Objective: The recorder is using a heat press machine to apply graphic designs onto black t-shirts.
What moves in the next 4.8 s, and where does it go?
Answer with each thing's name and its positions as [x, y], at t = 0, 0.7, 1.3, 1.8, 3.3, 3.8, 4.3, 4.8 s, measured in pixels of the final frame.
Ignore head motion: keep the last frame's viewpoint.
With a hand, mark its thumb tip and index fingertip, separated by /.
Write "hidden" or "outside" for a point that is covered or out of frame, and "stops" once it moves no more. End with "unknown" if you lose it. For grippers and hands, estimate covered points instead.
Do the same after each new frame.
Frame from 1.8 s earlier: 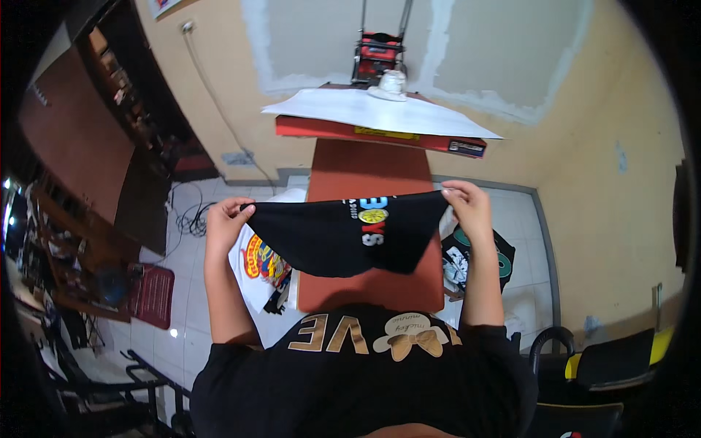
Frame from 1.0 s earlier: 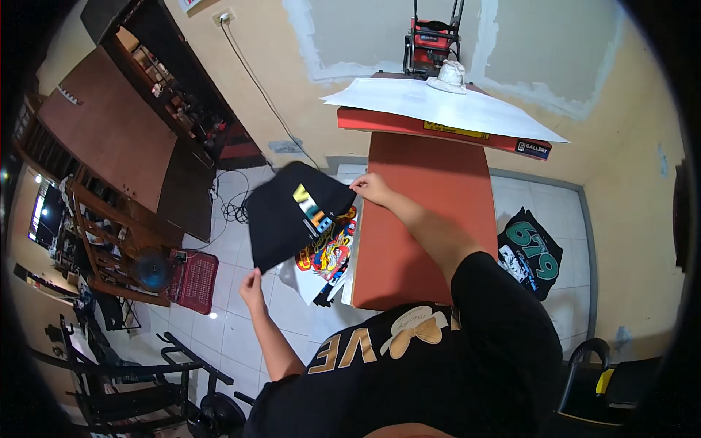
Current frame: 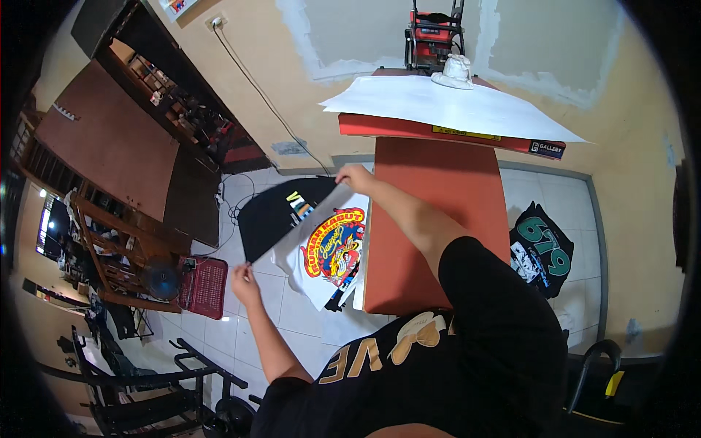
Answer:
black shirt panel with colorful lettering: [280, 215] [325, 245] [317, 245] stops
black shirt panel with green 679 print: [543, 246] [543, 246] [543, 246] [543, 246] [550, 245] [584, 216] [519, 196] [455, 220]
left hand: [247, 268]/[246, 265] [320, 287]/[314, 278] [409, 262]/[407, 247] [402, 248]/[401, 232] [486, 233]/[486, 225] [494, 236]/[498, 223] [442, 199]/[443, 188] [416, 205]/[419, 194]
right hand: [341, 184]/[336, 182] [437, 237]/[433, 228] [515, 274]/[516, 270] [519, 265]/[517, 264] [526, 252]/[523, 253] [570, 224]/[563, 214] [506, 211]/[500, 205] [493, 220]/[472, 218]

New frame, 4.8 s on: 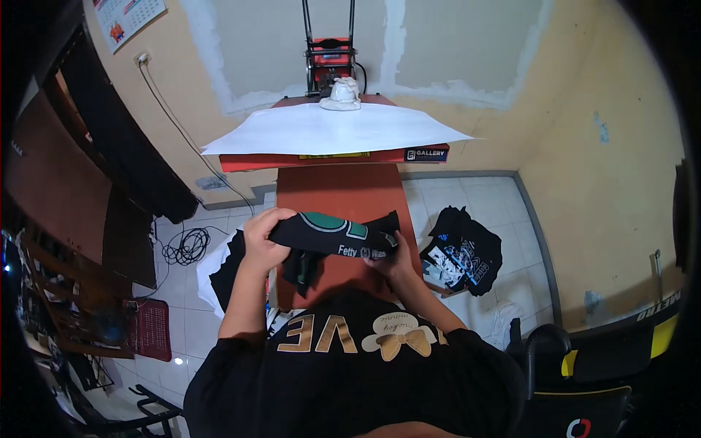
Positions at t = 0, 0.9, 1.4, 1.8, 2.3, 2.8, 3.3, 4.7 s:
black shirt panel with green 679 print: [332, 238] [339, 249] [345, 255] [344, 254] [338, 251] [333, 244] [344, 260] [337, 207]
left hand: [294, 228]/[293, 217] [261, 289]/[270, 280] [296, 271]/[280, 253] [310, 275]/[291, 257] [309, 274]/[292, 257] [360, 278]/[361, 260] [282, 265]/[280, 256] [265, 228]/[258, 232]
right hand: [396, 231]/[375, 232] [420, 265]/[422, 266] [411, 247]/[416, 234] [388, 209]/[387, 200] [389, 200]/[390, 199] [362, 273]/[359, 267] [444, 279]/[446, 267] [404, 201]/[412, 197]

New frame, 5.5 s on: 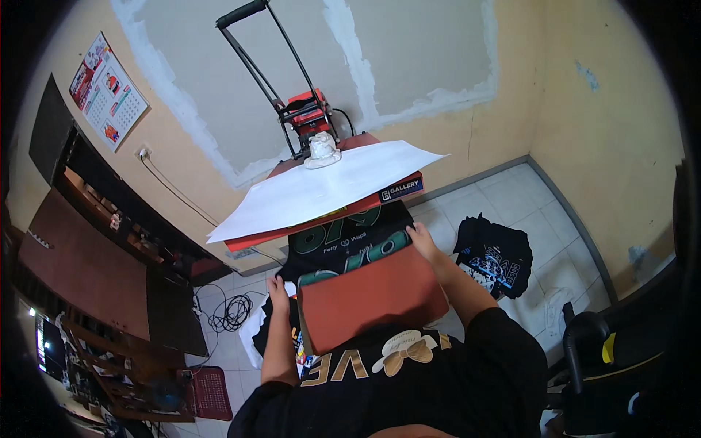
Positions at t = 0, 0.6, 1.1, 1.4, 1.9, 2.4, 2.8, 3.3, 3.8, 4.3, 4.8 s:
black shirt panel with green 679 print: [346, 247] [349, 256] [359, 261] [357, 257] [358, 258] [359, 257] [357, 257] stops
left hand: [278, 276]/[278, 279] [282, 301]/[274, 301] [304, 315]/[291, 313] [303, 316]/[292, 314] [304, 318]/[294, 316] [303, 317]/[294, 315] [303, 318]/[294, 316] [304, 318]/[295, 316] [307, 316]/[295, 313] [307, 313]/[298, 310] [304, 301]/[297, 300]
right hand: [405, 228]/[409, 228] [424, 259]/[431, 257] [432, 264]/[441, 267] [435, 264]/[444, 266] [435, 269]/[442, 274] [435, 269]/[442, 274] [435, 269]/[441, 274] [434, 268]/[441, 273] [431, 274]/[437, 274] [430, 276]/[435, 272] [425, 264]/[430, 260]

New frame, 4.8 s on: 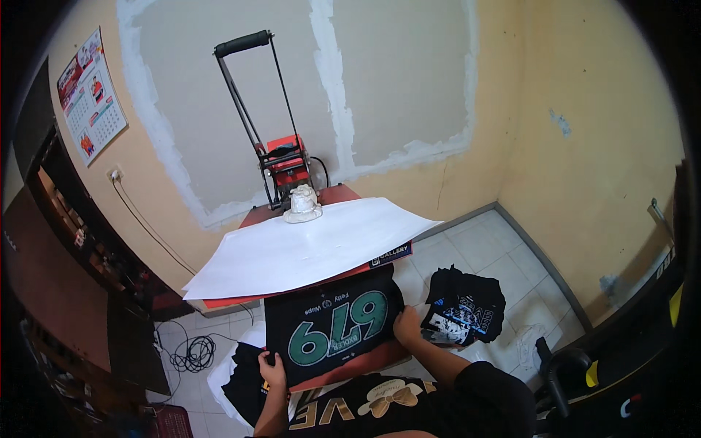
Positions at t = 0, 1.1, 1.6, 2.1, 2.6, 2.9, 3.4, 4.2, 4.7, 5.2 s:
black shirt panel with green 679 print: [329, 307] [326, 305] [330, 318] [331, 323] [330, 324] [333, 320] [335, 321] [340, 334] [337, 352] [337, 352]
left hand: [276, 356]/[268, 354] [264, 349]/[254, 342] [268, 368]/[256, 360] [272, 382]/[261, 374] [308, 356]/[292, 344] [306, 355]/[292, 343] [297, 354]/[274, 345] [302, 368]/[283, 358] [312, 390]/[295, 377] [313, 396]/[297, 383]
right hand: [398, 316]/[403, 312] [421, 291]/[418, 289] [429, 332]/[434, 328] [441, 342]/[445, 334] [332, 374]/[317, 361] [366, 316]/[363, 298] [392, 295]/[402, 293] [393, 312]/[405, 302] [321, 380]/[307, 367] [321, 298]/[326, 284]

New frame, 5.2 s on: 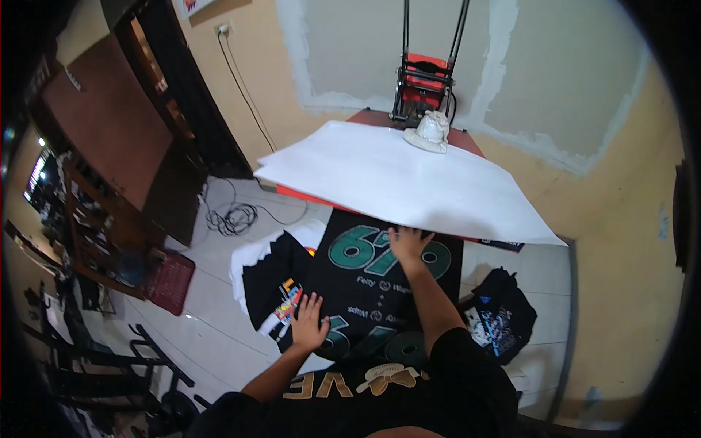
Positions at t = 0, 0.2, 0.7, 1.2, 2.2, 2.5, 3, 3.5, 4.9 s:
right hand: [392, 230]/[403, 218] [331, 239]/[335, 222] [416, 222]/[429, 210] [342, 324]/[336, 304] [353, 295]/[373, 268] [396, 288]/[426, 274] [328, 306]/[337, 275] [374, 305]/[395, 281] [429, 301]/[452, 287]

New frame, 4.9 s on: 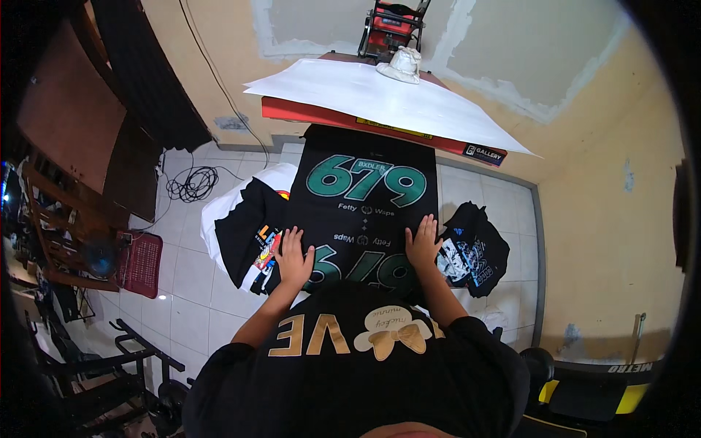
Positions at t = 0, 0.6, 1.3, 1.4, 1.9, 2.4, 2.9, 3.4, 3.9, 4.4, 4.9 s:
left hand: [311, 250]/[300, 233] [311, 249]/[300, 233] [311, 250]/[300, 233] [312, 250]/[301, 233] [311, 250]/[301, 234] [311, 250]/[300, 234] [311, 249]/[301, 234] [310, 248]/[300, 233] [309, 248]/[298, 232] [311, 237]/[304, 221] [363, 247]/[375, 232]
right hand: [406, 231]/[427, 217] [405, 227]/[428, 213] [383, 238]/[404, 219] [386, 228]/[407, 209] [357, 246]/[374, 218] [350, 250]/[366, 222] [350, 243]/[368, 218] [318, 227]/[331, 201] [406, 222]/[416, 202] [364, 240]/[359, 221] [394, 202]/[399, 184]

